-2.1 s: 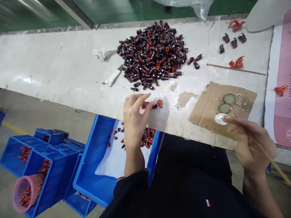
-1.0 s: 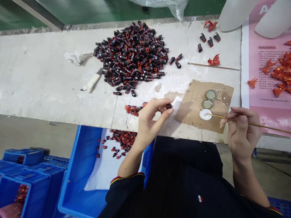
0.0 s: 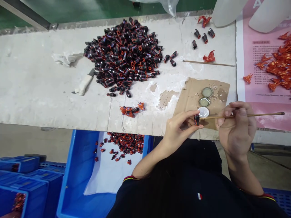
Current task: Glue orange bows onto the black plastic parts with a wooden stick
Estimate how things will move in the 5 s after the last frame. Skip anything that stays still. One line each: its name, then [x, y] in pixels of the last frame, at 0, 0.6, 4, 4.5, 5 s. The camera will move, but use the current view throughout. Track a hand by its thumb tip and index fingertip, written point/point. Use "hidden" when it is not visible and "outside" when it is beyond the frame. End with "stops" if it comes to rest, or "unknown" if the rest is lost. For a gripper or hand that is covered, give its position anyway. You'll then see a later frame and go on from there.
right hand: [241, 108]/[231, 107] [233, 109]/[225, 109] unknown

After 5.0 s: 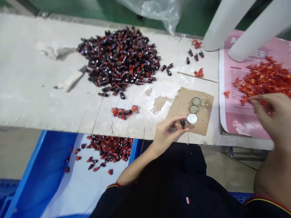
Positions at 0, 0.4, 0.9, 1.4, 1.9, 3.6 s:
wooden glue stick: hidden [244, 102] [231, 116] [212, 137] [209, 137] [203, 142]
black plastic part: [183, 123] [182, 123] [194, 119] [199, 127] [196, 128] [187, 129]
orange bow: [227, 94] [230, 94] [204, 127] [205, 127] [203, 129] [193, 130]
left hand: [190, 131]/[187, 119] [188, 129]/[186, 119] [198, 125]/[199, 114] [195, 129]/[209, 121] [200, 135]/[206, 123] [196, 141]/[183, 131]
right hand: [247, 102]/[248, 99] [229, 95]/[228, 99] [199, 133]/[197, 135] [200, 133]/[202, 137] [201, 131]/[199, 134] [191, 134]/[190, 134]

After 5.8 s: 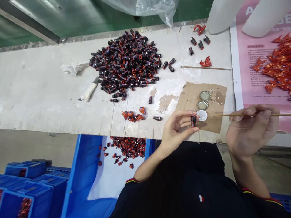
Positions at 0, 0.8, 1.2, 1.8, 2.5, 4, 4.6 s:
wooden glue stick: [246, 115] [235, 120] [234, 119] [233, 120] outside [231, 148] [230, 135]
black plastic part: [193, 121] [193, 123] [194, 123] [193, 122] [182, 118] hidden [206, 126]
left hand: [200, 132]/[192, 117] [202, 135]/[196, 119] [201, 133]/[197, 117] [200, 131]/[197, 117] [188, 124]/[184, 113] [208, 131]/[216, 119] [213, 137]/[215, 123]
right hand: [266, 110]/[257, 110] [241, 116]/[234, 114] [240, 114]/[232, 115] [240, 113]/[232, 115] outside [207, 131]/[216, 130] [207, 132]/[211, 127]

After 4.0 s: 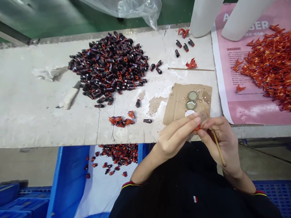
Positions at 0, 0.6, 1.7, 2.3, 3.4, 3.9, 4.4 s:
wooden glue stick: [217, 145] [215, 133] [214, 130] [213, 131] [213, 125] [220, 125] [226, 126]
black plastic part: hidden [194, 126] [193, 128] [190, 129] [169, 123] [124, 127] hidden
orange bow: [198, 128] [194, 128] [193, 130] [191, 130] [172, 125] [127, 127] hidden
black plastic part: [138, 103] [138, 103] [138, 103] [138, 103] [138, 103] [138, 103] [149, 108]
left hand: [196, 131]/[200, 119] [200, 137]/[200, 123] [196, 136]/[198, 122] [199, 137]/[193, 130] [179, 131]/[166, 114] [126, 113]/[126, 109] [147, 110]/[154, 105]
right hand: [196, 131]/[203, 129] [196, 132]/[198, 127] [193, 132]/[197, 127] [193, 132]/[197, 128] [193, 132]/[195, 117] unknown

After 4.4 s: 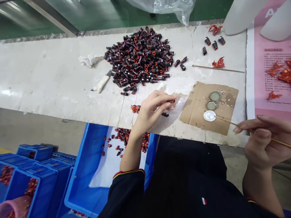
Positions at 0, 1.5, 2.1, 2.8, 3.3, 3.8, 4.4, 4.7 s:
wooden glue stick: [255, 131] [248, 125] [247, 125] [248, 125] [249, 125] [250, 127] [254, 138] [273, 123]
black plastic part: [172, 101] [204, 123] [203, 121] [202, 121] [202, 123] [202, 123] [203, 126] [201, 122]
left hand: [169, 103]/[177, 99] [208, 131]/[206, 114] [207, 131]/[206, 114] [207, 131]/[205, 113] [207, 131]/[206, 115] [207, 131]/[205, 115] [202, 130]/[209, 120] [204, 129]/[202, 116]
right hand: [252, 128]/[253, 117] [255, 116]/[247, 117] [252, 116]/[245, 119] [257, 117]/[248, 119] [256, 118]/[249, 117] [256, 122]/[247, 120] [240, 130]/[239, 122] unknown

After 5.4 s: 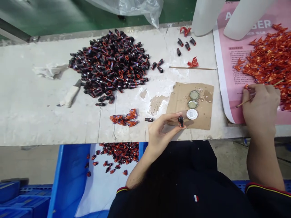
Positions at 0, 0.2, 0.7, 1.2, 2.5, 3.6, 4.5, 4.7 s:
wooden glue stick: [259, 94] [253, 117] [216, 148] [209, 140] [206, 141] [222, 131] [221, 123] [221, 122]
black plastic part: [181, 121] [183, 120] [188, 123] [193, 129] [185, 134] [128, 119] [124, 110] [124, 108]
orange bow: [247, 88] [244, 91] [191, 129] [194, 130] [187, 135] [132, 115] [126, 108] [126, 108]
left hand: [186, 128]/[181, 115] [188, 129]/[183, 115] [189, 129]/[191, 120] [199, 138]/[198, 125] [197, 146]/[186, 132] [131, 120]/[124, 114] [142, 122]/[146, 116] [150, 122]/[155, 117]
right hand: [240, 91]/[245, 88] [236, 100]/[238, 96] [193, 134]/[194, 138] [191, 132]/[194, 136] [189, 134]/[185, 135] [205, 117]/[199, 113] [222, 125]/[207, 109] [221, 121]/[210, 109]

